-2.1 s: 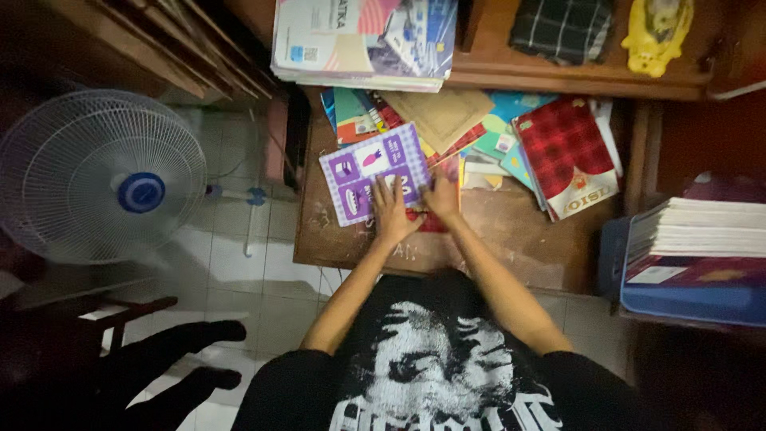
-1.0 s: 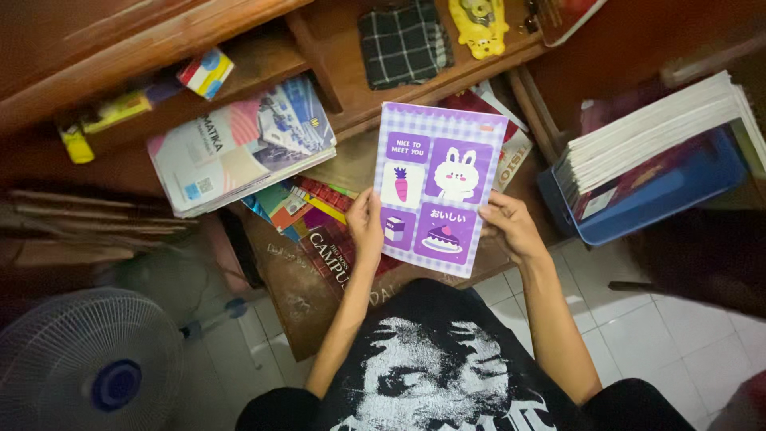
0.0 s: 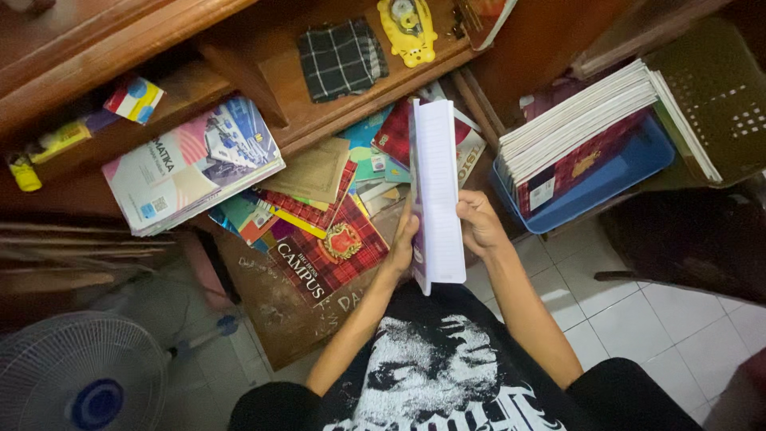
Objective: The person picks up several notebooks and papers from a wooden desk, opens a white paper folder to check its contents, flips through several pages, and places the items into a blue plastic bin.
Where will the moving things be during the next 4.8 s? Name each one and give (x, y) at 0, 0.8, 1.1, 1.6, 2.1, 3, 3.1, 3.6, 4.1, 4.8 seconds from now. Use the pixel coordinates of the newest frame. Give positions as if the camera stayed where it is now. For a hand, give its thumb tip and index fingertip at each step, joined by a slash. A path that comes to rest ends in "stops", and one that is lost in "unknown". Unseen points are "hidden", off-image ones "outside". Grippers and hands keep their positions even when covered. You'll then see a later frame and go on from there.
purple bunny notebook: (438, 195) (468, 182) (461, 187) (461, 188) (412, 203) (404, 209) (400, 210) (398, 210) (408, 211) (420, 181)
left hand: (418, 221)/(420, 189) (391, 201)/(392, 184) (375, 196)/(372, 186) (375, 204)/(370, 196) (383, 208)/(380, 201) (383, 220)/(378, 212) (372, 218)/(367, 209) (371, 227)/(357, 208) (399, 219)/(383, 195) (322, 209)/(302, 188)
right hand: (460, 207)/(441, 203) (564, 199)/(557, 193) (559, 202)/(556, 195) (560, 197)/(557, 190) (435, 206)/(435, 195) (424, 227)/(421, 223) (429, 221)/(428, 208) (431, 219)/(427, 210) (419, 220)/(423, 205) (516, 199)/(518, 185)

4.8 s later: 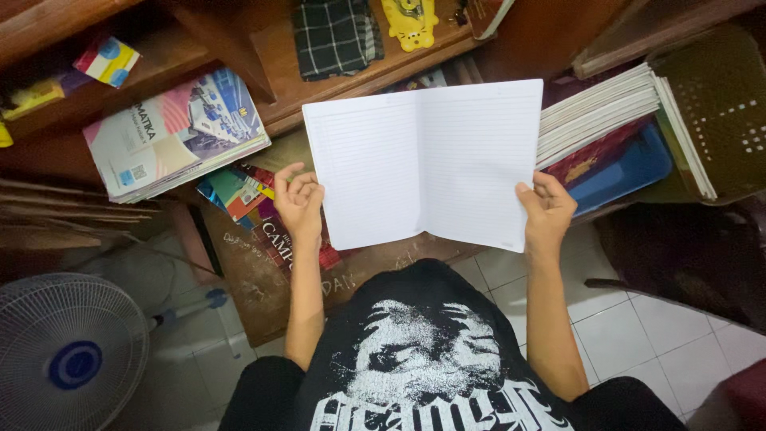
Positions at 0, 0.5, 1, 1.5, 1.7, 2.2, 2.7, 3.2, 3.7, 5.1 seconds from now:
purple bunny notebook: (423, 164) (417, 159) (405, 173) (402, 172) (403, 176) (406, 177) (408, 179) (397, 173) (382, 170) (387, 163)
left hand: (320, 188)/(300, 165) (317, 189)/(294, 167) (389, 187)/(381, 171) (409, 189)/(392, 175) (406, 190)/(391, 178) (404, 193)/(394, 182) (400, 194)/(393, 183) (337, 198)/(339, 192) (323, 201)/(322, 195) (361, 185)/(358, 178)
right hand: (520, 187)/(522, 173) (515, 177)/(518, 162) (419, 183)/(419, 168) (410, 194)/(410, 183) (408, 199)/(408, 188) (409, 200)/(409, 189) (412, 200)/(410, 189) (463, 177)/(461, 170) (452, 163)/(450, 157) (421, 162)/(418, 156)

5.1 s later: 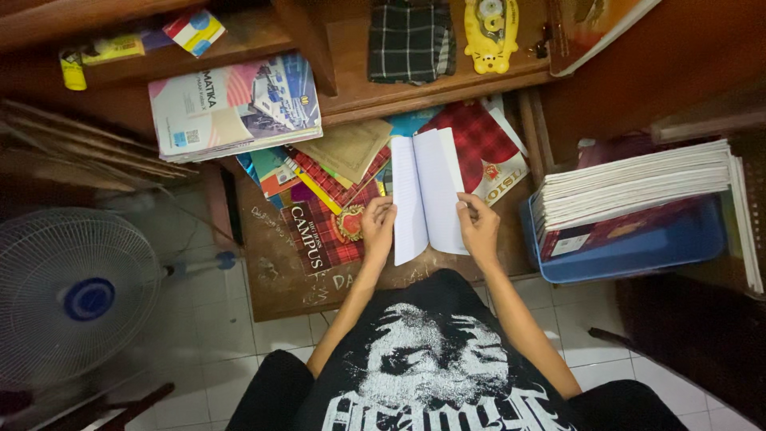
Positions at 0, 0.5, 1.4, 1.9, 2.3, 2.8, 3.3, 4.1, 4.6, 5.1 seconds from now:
purple bunny notebook: (426, 194) (430, 196) (427, 199) (411, 200) (425, 199) (431, 198) (424, 200) (477, 178) (607, 262) (718, 311)
left hand: (395, 208)/(393, 201) (407, 207)/(406, 201) (401, 207)/(405, 204) (365, 207)/(366, 202) (405, 202)/(403, 198) (428, 208)/(410, 185) (412, 212)/(403, 196) (446, 200)/(450, 178) (568, 281)/(573, 255) (697, 300)/(712, 277)
right hand: (461, 204)/(459, 196) (460, 211)/(461, 201) (454, 218)/(455, 206) (455, 218)/(455, 207) (450, 218)/(451, 205) (432, 218)/(431, 208) (442, 215)/(441, 207) (495, 219)/(502, 197) (600, 315)/(613, 296) (684, 337)/(706, 331)

